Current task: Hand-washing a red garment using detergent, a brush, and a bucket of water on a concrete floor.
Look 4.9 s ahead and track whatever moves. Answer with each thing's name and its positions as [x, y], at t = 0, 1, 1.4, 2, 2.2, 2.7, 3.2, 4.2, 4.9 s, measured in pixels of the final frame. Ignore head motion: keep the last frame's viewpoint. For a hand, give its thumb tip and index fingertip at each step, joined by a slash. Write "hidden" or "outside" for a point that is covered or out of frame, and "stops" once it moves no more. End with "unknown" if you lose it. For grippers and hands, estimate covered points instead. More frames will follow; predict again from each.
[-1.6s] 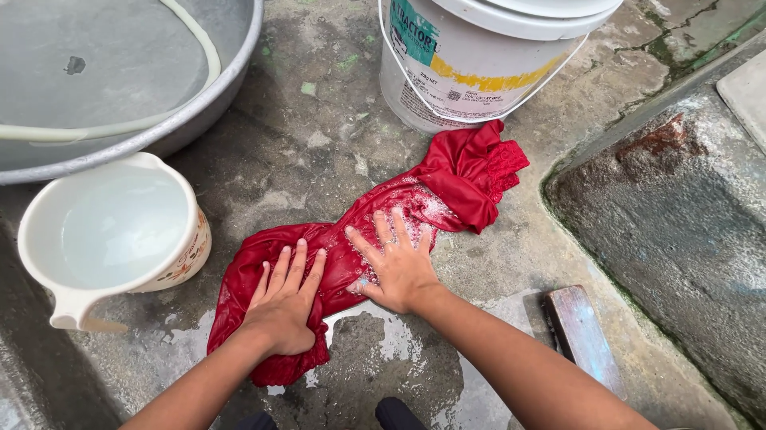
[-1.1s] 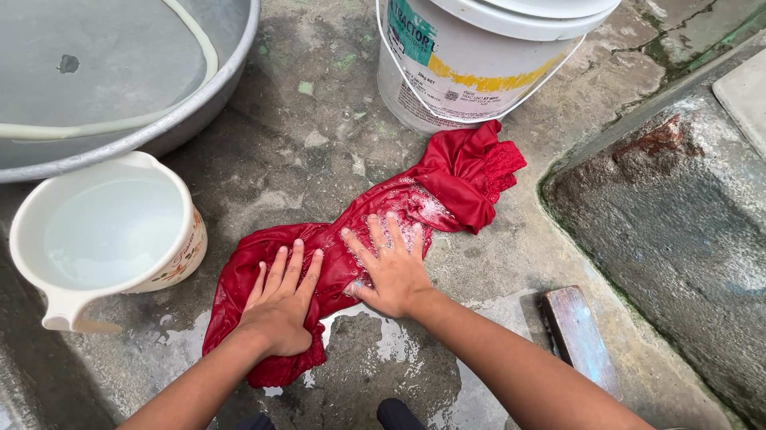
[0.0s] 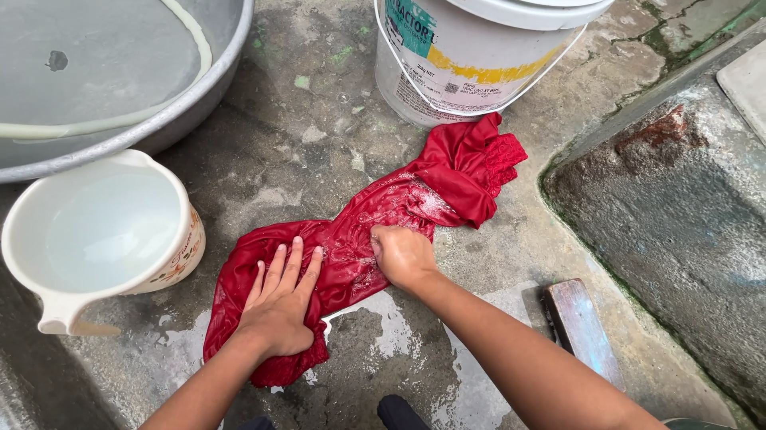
right hand: [377, 243]/[381, 246] [379, 242]/[380, 244] [381, 244]/[381, 247] [380, 242]/[381, 246] [380, 244]/[381, 246] [381, 245]/[382, 247] [367, 282]/[356, 253] [338, 283]/[327, 237] [362, 237]/[376, 194]

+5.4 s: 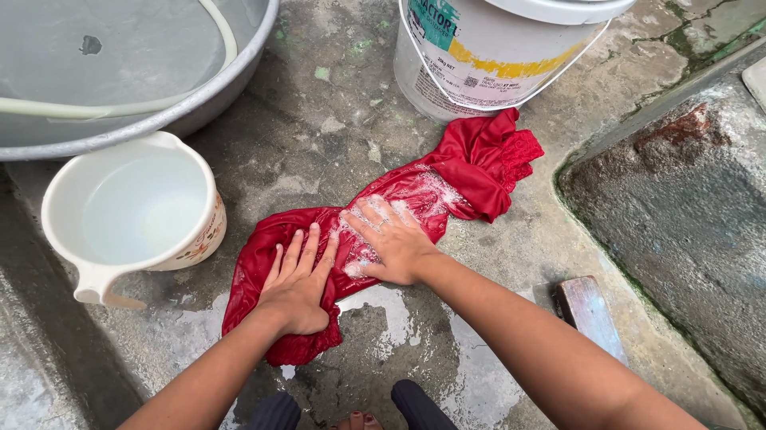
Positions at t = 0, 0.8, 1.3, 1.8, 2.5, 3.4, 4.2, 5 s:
red garment: [371, 225] [371, 220] [371, 217] [371, 214] [361, 230] [352, 192] [367, 186] [368, 187]
left hand: [313, 320]/[332, 233] [311, 319]/[331, 231] [328, 270]/[327, 236] [346, 301]/[324, 234] [285, 288]/[302, 255] [156, 159]/[164, 169] [280, 276]/[292, 243] [336, 259]/[327, 210]
right hand: [353, 272]/[345, 212] [357, 268]/[343, 208] [347, 267]/[341, 204] [347, 268]/[338, 206] [363, 229]/[380, 174] [331, 180]/[317, 187] [319, 262]/[314, 210] [547, 304]/[583, 266]

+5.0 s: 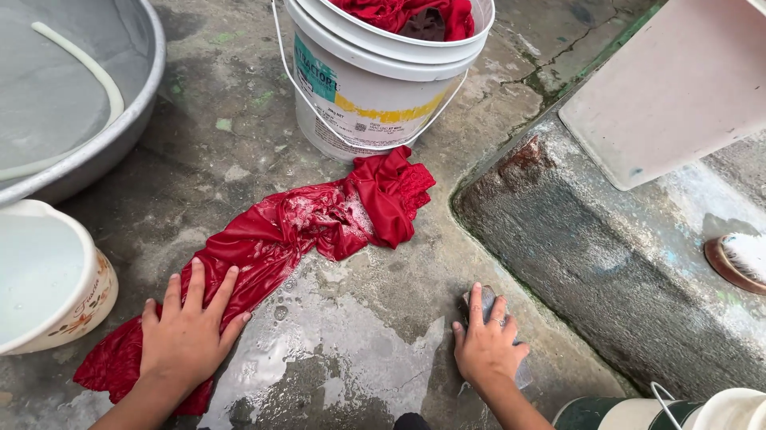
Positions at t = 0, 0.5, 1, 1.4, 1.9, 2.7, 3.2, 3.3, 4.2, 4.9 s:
red garment: [273, 239] [254, 261] [253, 263] [253, 269] [255, 271] [255, 264] [255, 269] [253, 277] [267, 269] [264, 284]
rectangular scrub brush: [494, 334] [209, 302] [224, 240] [307, 202] [337, 194] [187, 292] [186, 286] [240, 246] [323, 207] [351, 206]
left hand: [244, 316]/[232, 267] [222, 359]/[126, 306] [227, 372]/[162, 308] [226, 388]/[158, 319] [227, 391]/[157, 320] [219, 355]/[151, 310] [230, 357]/[153, 308] [221, 354]/[162, 304] [202, 333]/[179, 352] [230, 341]/[212, 338]
right hand: [454, 325]/[479, 285] [215, 328]/[180, 294] [224, 263]/[216, 217] [298, 210]/[300, 173] [325, 197]/[321, 165] [183, 309]/[180, 254] [188, 297]/[165, 251] [239, 245]/[232, 200] [310, 211]/[314, 169] [326, 217]/[339, 172]

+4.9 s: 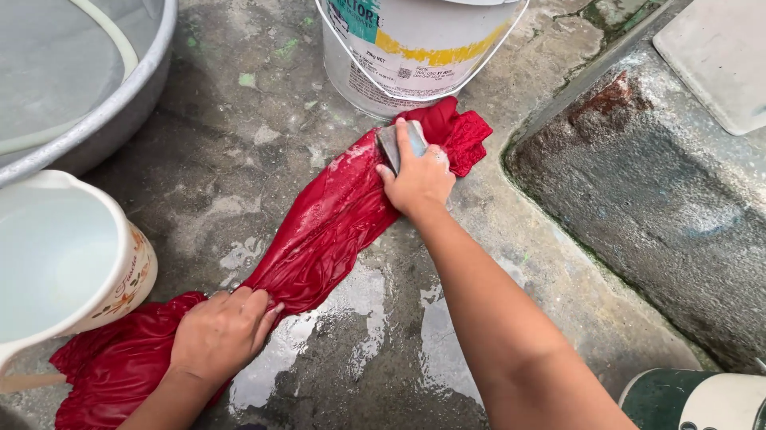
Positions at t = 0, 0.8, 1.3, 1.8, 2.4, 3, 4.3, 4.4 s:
red garment: [305, 251] [299, 245] [294, 249] [284, 249] [288, 246] [291, 236] [279, 257] [280, 259]
rectangular scrub brush: [412, 158] [375, 161] [371, 172] [309, 207] [380, 160] [400, 145] [374, 165] [403, 141]
left hand: [274, 311]/[256, 308] [256, 321]/[234, 328] [253, 319]/[229, 327] [249, 321]/[226, 327] [255, 321]/[231, 326] [301, 269]/[282, 226] [282, 314]/[290, 263] [282, 313]/[291, 262]
right hand: [366, 176]/[379, 123] [353, 181]/[350, 130] [345, 187]/[342, 142] [296, 234]/[273, 189] [353, 170]/[358, 128] [373, 163]/[375, 114] [348, 187]/[353, 144] [371, 154]/[381, 111]

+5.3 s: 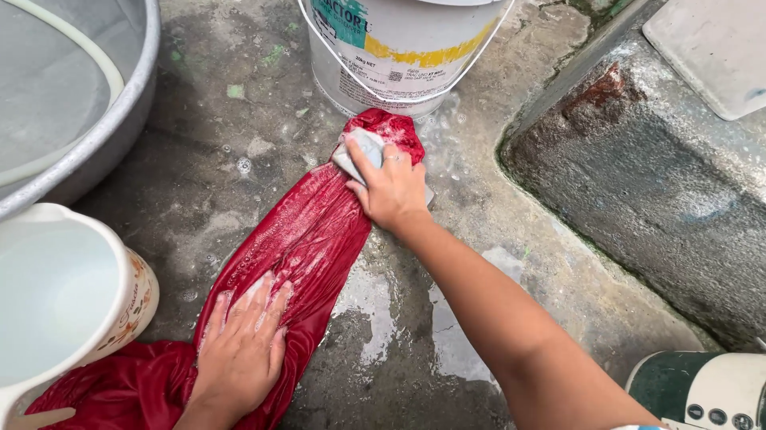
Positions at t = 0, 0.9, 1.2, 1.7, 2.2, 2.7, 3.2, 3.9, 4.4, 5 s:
red garment: [275, 281] [219, 368] [219, 368] [229, 331] [225, 306] [225, 345] [222, 345] [234, 328] [262, 282] [295, 292]
rectangular scrub brush: [381, 170] [473, 235] stops
left hand: [281, 332]/[286, 279] [37, 275]/[50, 280] [88, 239]/[103, 266] [317, 372]/[286, 318] [201, 197]/[244, 219] [249, 206]/[227, 203] [262, 291]/[233, 257] [265, 267]/[229, 226] [265, 253]/[253, 242] [268, 216]/[265, 230]
right hand: [349, 183]/[349, 141] [200, 265]/[173, 272] [218, 277]/[187, 276] [284, 286]/[286, 262] [303, 219]/[296, 219] [279, 213]/[259, 218] [305, 259]/[325, 245] [335, 246]/[359, 215] [282, 252]/[292, 271] [326, 230]/[323, 256]

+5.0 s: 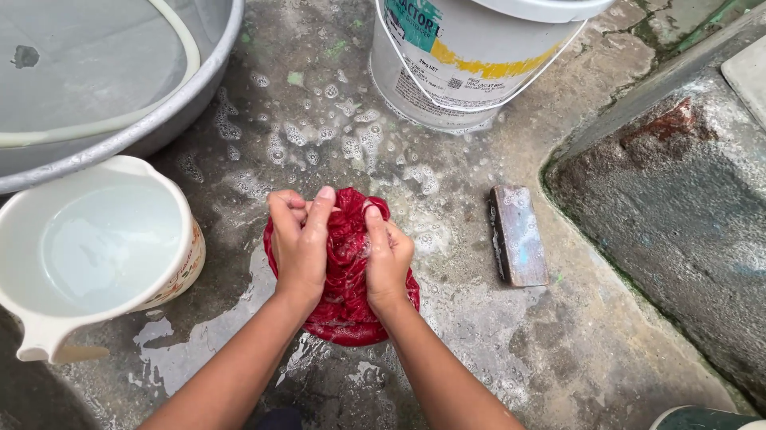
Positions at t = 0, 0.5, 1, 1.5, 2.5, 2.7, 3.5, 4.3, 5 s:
red garment: [342, 269] [341, 295] [343, 294] [342, 293] [339, 290] [341, 288] [370, 281] [350, 278] [352, 233]
left hand: [324, 191]/[316, 205] [352, 285]/[339, 247] [338, 254]/[325, 244] [330, 234]/[327, 228] [328, 231]/[324, 231] [329, 237]/[321, 227] [344, 259]/[342, 225] [340, 203]/[335, 214] [335, 161]/[325, 145]
right hand: [372, 213]/[364, 238] [339, 277]/[353, 244] [339, 259]/[353, 246] [347, 246]/[357, 232] [348, 241]/[364, 228] [347, 234]/[365, 232] [354, 250]/[361, 216] [355, 216]/[365, 230] [435, 163]/[434, 161]

